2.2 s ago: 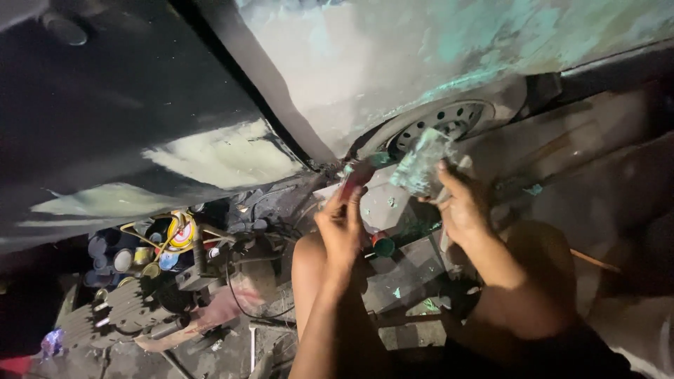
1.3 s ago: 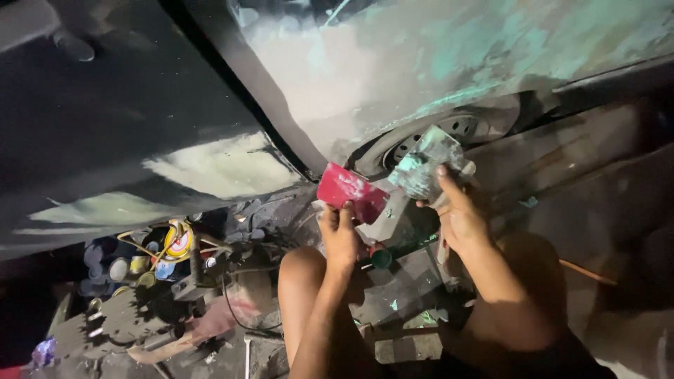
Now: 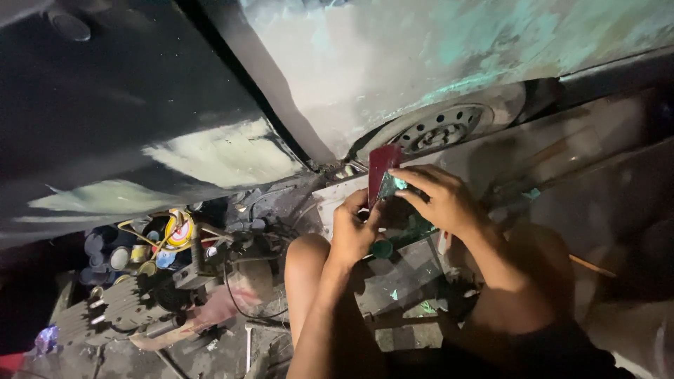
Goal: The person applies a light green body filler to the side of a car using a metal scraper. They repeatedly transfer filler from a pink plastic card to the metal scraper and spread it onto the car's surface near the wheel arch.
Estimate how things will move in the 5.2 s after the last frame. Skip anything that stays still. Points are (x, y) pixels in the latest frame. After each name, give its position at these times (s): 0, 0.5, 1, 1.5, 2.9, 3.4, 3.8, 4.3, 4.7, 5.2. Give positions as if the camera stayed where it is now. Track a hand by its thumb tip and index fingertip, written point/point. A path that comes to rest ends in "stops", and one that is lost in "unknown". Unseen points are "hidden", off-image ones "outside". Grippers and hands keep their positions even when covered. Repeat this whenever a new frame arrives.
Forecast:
pink plastic card: (381, 169) (388, 171) (380, 170) (380, 170) hidden (393, 196) (400, 197) (394, 188) (356, 159) (353, 168)
metal filler scraper: (396, 186) (403, 185) (394, 189) (389, 191) hidden (423, 185) (422, 190) (420, 196) (396, 175) (408, 171)
left hand: (389, 202)/(387, 198) (383, 204)/(383, 199) (384, 204)/(382, 204) (381, 200)/(377, 201) (396, 218)/(393, 219) (389, 229)/(393, 202) (386, 228)/(392, 222) (384, 213)/(383, 207) (373, 186)/(375, 184) (357, 186)/(364, 184)
right hand: (398, 188)/(389, 169) (407, 182)/(401, 171) (409, 189)/(393, 180) (398, 192)/(391, 180) (434, 145)/(431, 146) (432, 158)/(438, 159) (416, 105)/(414, 97) (335, 232)/(324, 203) (432, 200)/(432, 193) (424, 193)/(425, 199)

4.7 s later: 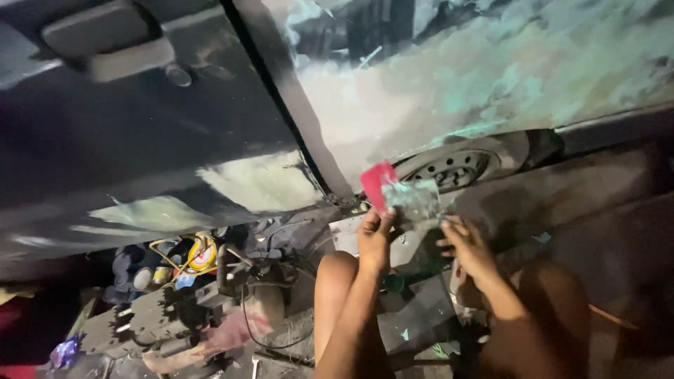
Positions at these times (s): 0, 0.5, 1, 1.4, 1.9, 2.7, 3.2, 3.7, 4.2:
pink plastic card: (378, 185) (375, 192) (340, 200) (345, 205) (361, 211) (373, 216) (379, 206) (372, 209) (374, 204)
metal filler scraper: (413, 200) (423, 198) (448, 214) (443, 226) (522, 109) outside outside outside (303, 0)
left hand: (392, 209)/(394, 208) (378, 208)/(384, 207) (343, 213)/(343, 213) (343, 217)/(343, 214) (358, 227)/(357, 223) (367, 226)/(368, 225) (374, 216)/(376, 210) (368, 215)/(369, 213) (368, 218)/(369, 213)
right hand: (444, 224)/(445, 220) (437, 217)/(438, 224) (463, 219)/(465, 227) (455, 233)/(457, 238) (548, 113)/(550, 105) outside unknown

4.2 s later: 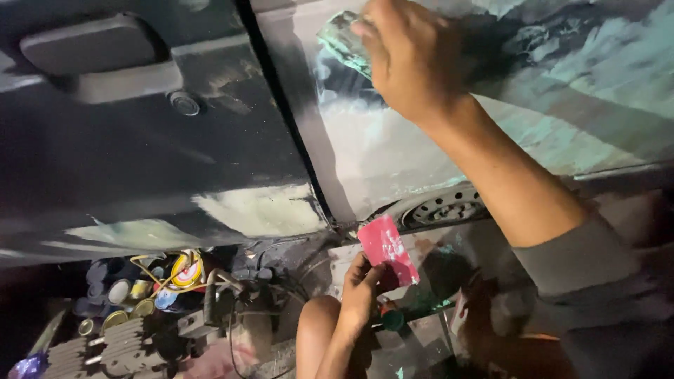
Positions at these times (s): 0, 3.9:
pink plastic card: (388, 253) (363, 252)
metal filler scraper: (348, 42) (423, 37)
left hand: (381, 267)/(382, 263) (358, 267)/(362, 260)
right hand: (361, 27)/(371, 28) (435, 13)/outside

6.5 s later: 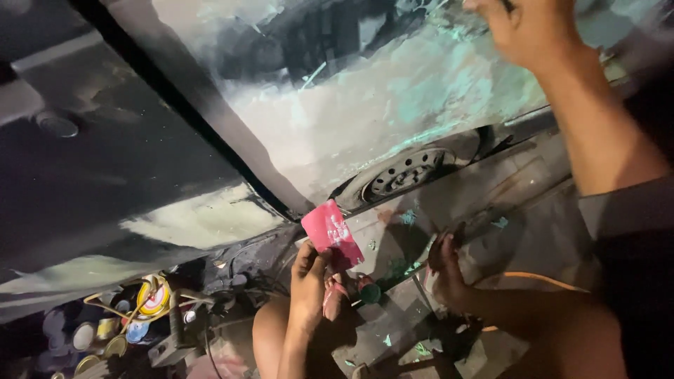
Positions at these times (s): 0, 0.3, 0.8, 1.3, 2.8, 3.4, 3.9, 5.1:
pink plastic card: (332, 236) (339, 236) (344, 234) (340, 236) (359, 210) (340, 211) (336, 224) (355, 229)
metal filler scraper: hidden (433, 59) (401, 108) (390, 146) (396, 218) (386, 234) (392, 216) (415, 199)
left hand: (328, 254)/(330, 250) (334, 251)/(338, 248) (338, 250)/(342, 248) (337, 248)/(339, 243) (357, 223)/(357, 220) (339, 225)/(342, 228) (339, 229)/(335, 227) (352, 242)/(352, 239)

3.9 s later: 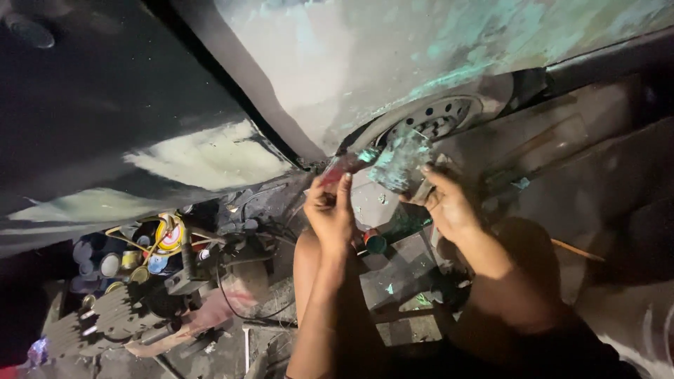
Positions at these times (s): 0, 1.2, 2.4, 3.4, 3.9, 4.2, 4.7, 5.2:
pink plastic card: (343, 169) (364, 176) (351, 177) (355, 174) (363, 184) (364, 173) (360, 179) (350, 179)
metal filler scraper: (404, 164) (432, 147) (384, 177) (408, 162) (413, 163) (446, 157) (439, 195) (449, 135)
left hand: (346, 176)/(342, 173) (359, 190)/(360, 186) (344, 190)/(346, 204) (359, 182)/(356, 178) (355, 191)/(364, 179) (359, 189)/(362, 187) (349, 184)/(357, 174) (344, 188)/(345, 180)
right hand: (424, 163)/(419, 166) (444, 161)/(451, 151) (414, 194)/(404, 184) (423, 169)/(432, 173) (434, 169)/(432, 174) (458, 165)/(448, 165) (460, 179)/(458, 182) (462, 159)/(459, 155)

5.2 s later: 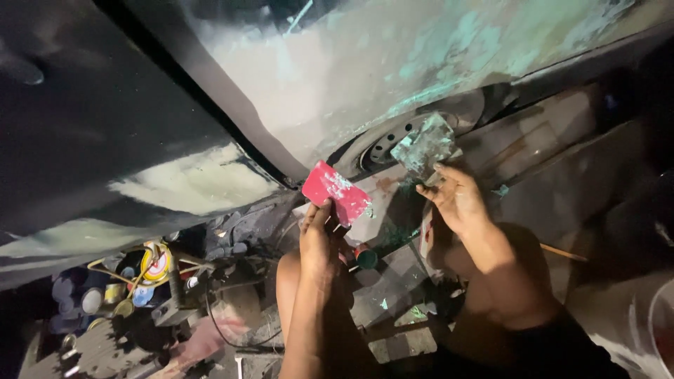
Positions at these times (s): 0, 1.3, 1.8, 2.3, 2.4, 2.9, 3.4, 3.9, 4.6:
metal filler scraper: (427, 147) (503, 45) (478, 19) outside outside (416, 70) (437, 109) (510, 60) (481, 75)
left hand: (331, 203)/(332, 195) (330, 196)/(332, 192) (323, 201)/(324, 201) (318, 208)/(318, 213) (315, 209)/(315, 216) (324, 205)/(326, 218) (321, 200)/(320, 205) (334, 202)/(331, 214) (327, 207)/(333, 205)
right hand: (441, 169)/(438, 165) (494, 66)/(513, 44) unknown

